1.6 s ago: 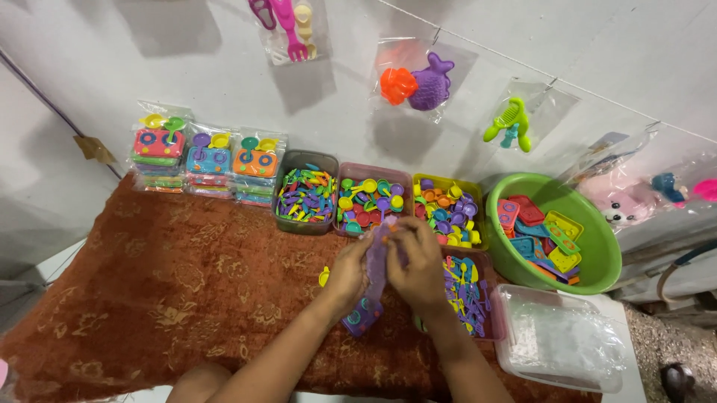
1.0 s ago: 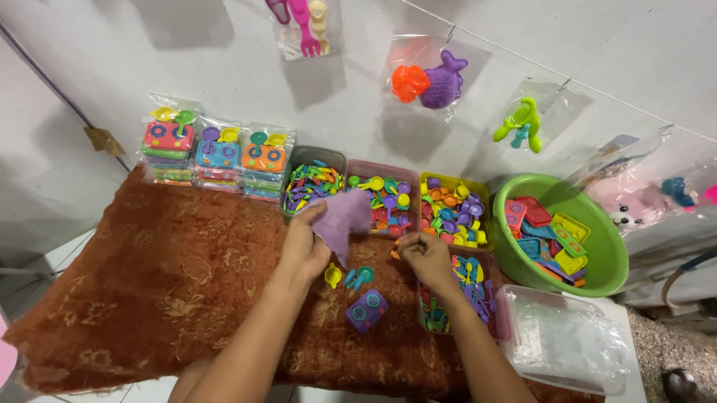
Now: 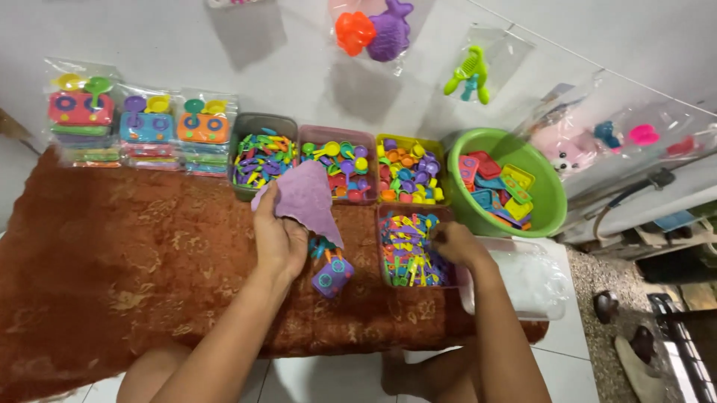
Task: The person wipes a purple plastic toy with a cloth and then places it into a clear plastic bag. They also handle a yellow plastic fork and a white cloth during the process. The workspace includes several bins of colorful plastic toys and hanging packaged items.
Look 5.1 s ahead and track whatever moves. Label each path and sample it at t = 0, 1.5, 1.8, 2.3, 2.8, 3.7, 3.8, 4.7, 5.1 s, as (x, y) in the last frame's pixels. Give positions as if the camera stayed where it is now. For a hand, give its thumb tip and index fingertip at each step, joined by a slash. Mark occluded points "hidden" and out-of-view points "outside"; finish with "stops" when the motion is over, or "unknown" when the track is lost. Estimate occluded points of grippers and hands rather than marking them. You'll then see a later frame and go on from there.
purple cloth with white backing: (305, 199) (337, 240) (354, 245) (330, 222) (325, 220) (341, 220) (343, 222) (344, 225) (350, 222)
yellow toy cutlery set: (417, 265) (414, 227) (379, 225) (343, 212) (333, 210) (332, 213) (331, 213) (341, 203) (346, 197)
left hand: (268, 176)/(281, 178) (317, 221)/(323, 231) (333, 219)/(344, 224) (318, 218)/(327, 229) (318, 204)/(317, 205) (324, 209)/(327, 210) (323, 209)/(327, 208) (341, 225)/(345, 218) (322, 202)/(332, 199)
right hand: (432, 246)/(432, 240) (424, 222)/(427, 211) (393, 217)/(397, 212) (360, 210)/(363, 212) (375, 201)/(372, 203) (365, 216)/(364, 203) (361, 218)/(359, 204) (355, 207)/(350, 210) (356, 211)/(361, 208)

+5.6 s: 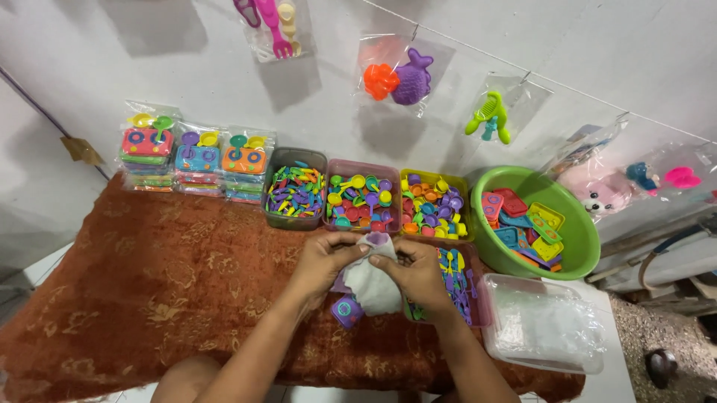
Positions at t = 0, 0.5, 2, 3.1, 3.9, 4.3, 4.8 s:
purple cloth with white backing: (371, 275) (371, 256) (370, 259) (362, 248) (366, 252) (364, 245) (349, 238)
yellow toy cutlery set: hidden hidden hidden (357, 225) (357, 231) (360, 223) (343, 218)
left hand: (364, 252)/(361, 238) (365, 247)/(361, 235) (362, 245)/(358, 235) (335, 219)/(350, 229) (360, 247)/(351, 239) (350, 235)/(344, 232) (338, 231)/(329, 225)
right hand: (373, 262)/(379, 261) (371, 235)/(383, 246) (374, 232)/(375, 263) (369, 243)/(373, 235) (362, 248)/(370, 238) (381, 232)/(385, 218) (339, 275)/(352, 223)

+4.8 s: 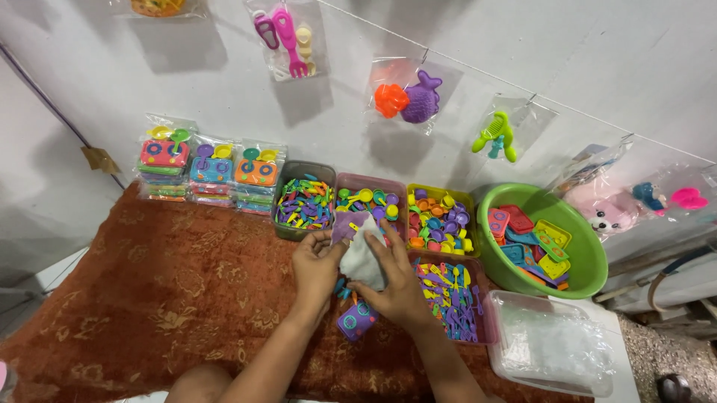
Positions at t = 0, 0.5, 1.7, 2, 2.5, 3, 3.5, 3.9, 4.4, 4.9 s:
purple cloth with white backing: (360, 249) (373, 243) (378, 265) (376, 267) (373, 264) (375, 267) (375, 265) (376, 257) (374, 250) (383, 247)
yellow toy cutlery set: (354, 228) (364, 246) (370, 236) (373, 245) (371, 238) (362, 246) (365, 246) (364, 233) (365, 237) (374, 243)
left hand: (348, 241)/(339, 235) (347, 240)/(340, 232) (365, 253)/(362, 249) (370, 266)/(370, 250) (366, 248)/(364, 249) (368, 261)/(367, 256) (372, 261)/(369, 256) (367, 258)/(366, 244) (340, 235)/(354, 244) (370, 261)/(375, 243)
right hand: (348, 285)/(364, 234) (410, 240)/(395, 254) (381, 256)/(379, 257) (382, 262)/(380, 260) (381, 261)/(380, 257) (383, 259)/(381, 254) (385, 256)/(382, 252) (391, 246)/(387, 245) (386, 247)/(387, 251) (397, 241)/(393, 249)

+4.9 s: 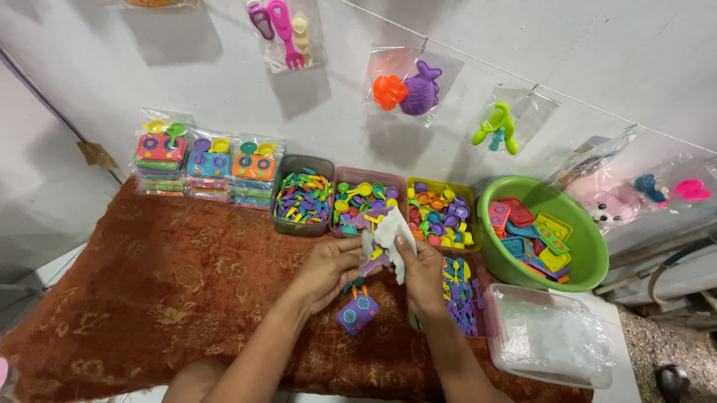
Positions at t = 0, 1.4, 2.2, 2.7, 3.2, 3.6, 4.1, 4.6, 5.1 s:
purple cloth with white backing: (383, 242) (376, 250) (377, 249) (377, 250) (372, 252) (374, 249) (373, 248) (369, 249) (366, 247)
yellow toy cutlery set: (374, 237) (364, 224) hidden hidden hidden (371, 245) (364, 238) stops
left hand: (369, 256)/(375, 238) (364, 253)/(359, 251) (375, 255)/(365, 249) (374, 255)/(364, 246) (362, 249)/(358, 244) (369, 253)/(364, 241) (370, 250)/(362, 240) (354, 240)/(358, 234) (359, 239)/(359, 232)
right hand: (398, 236)/(393, 243) (376, 248)/(379, 251) (388, 235)/(382, 247) (382, 238)/(384, 250) (373, 245)/(378, 253) (391, 239)/(385, 256) (386, 240)/(379, 260) (380, 241)/(370, 259) (399, 237)/(404, 224)

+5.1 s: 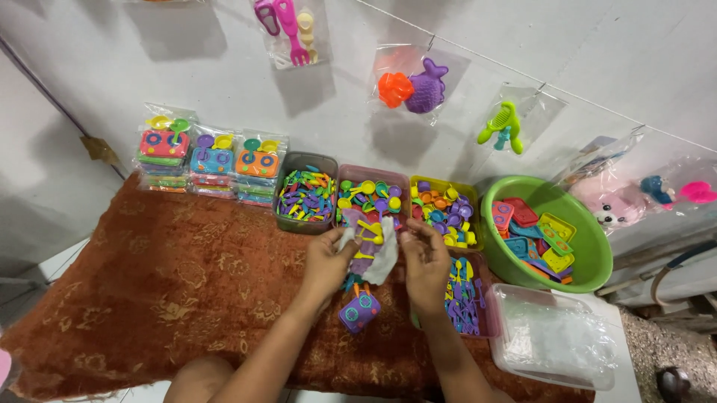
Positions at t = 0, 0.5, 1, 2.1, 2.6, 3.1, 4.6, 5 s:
purple cloth with white backing: (369, 247) (370, 256) (365, 257) (369, 274) (370, 268) (366, 272) (365, 266) (371, 259)
yellow toy cutlery set: (369, 238) (374, 247) (382, 255) (392, 255) (390, 258) (386, 258) (386, 267) (382, 246)
left hand: (361, 240)/(361, 232) (367, 243)/(353, 236) (374, 246)/(363, 238) (376, 254)/(371, 249) (364, 242)/(369, 243) (369, 251)/(367, 239) (375, 256)/(370, 246) (367, 247)/(371, 247)
right hand: (401, 237)/(406, 224) (393, 242)/(397, 228) (367, 260)/(377, 247) (386, 247)/(387, 246) (383, 253)/(385, 249) (381, 254)/(383, 249) (385, 250)/(383, 262) (387, 244)/(397, 239)

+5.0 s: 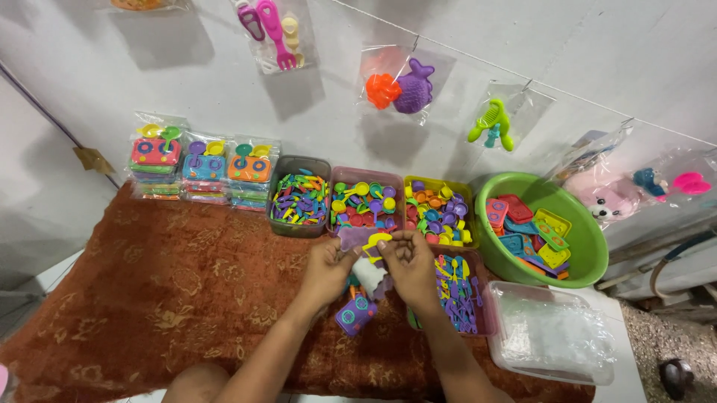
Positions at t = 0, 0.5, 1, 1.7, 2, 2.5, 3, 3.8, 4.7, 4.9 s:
purple cloth with white backing: (366, 260) (344, 234) (372, 242) (345, 239) (329, 232) (321, 231) (361, 252) (361, 264) (360, 263) (364, 273)
yellow toy cutlery set: (376, 246) (354, 221) (374, 232) (374, 240) (379, 248) (406, 253) (384, 255) (380, 264) (384, 260) (384, 267)
left hand: (362, 248)/(365, 247) (335, 236)/(336, 224) (352, 249)/(353, 240) (330, 239)/(333, 231) (308, 224)/(312, 221) (307, 218)/(310, 223) (333, 229)/(350, 239) (366, 243)/(365, 246) (360, 254)/(362, 242) (368, 259)/(366, 247)
right hand: (382, 244)/(392, 238) (371, 249)/(371, 250) (371, 247)/(381, 246) (391, 240)/(391, 243) (398, 237)/(399, 243) (416, 237)/(422, 243) (396, 234)/(395, 239) (388, 242)/(388, 247) (390, 238)/(391, 243) (385, 247)/(386, 249)

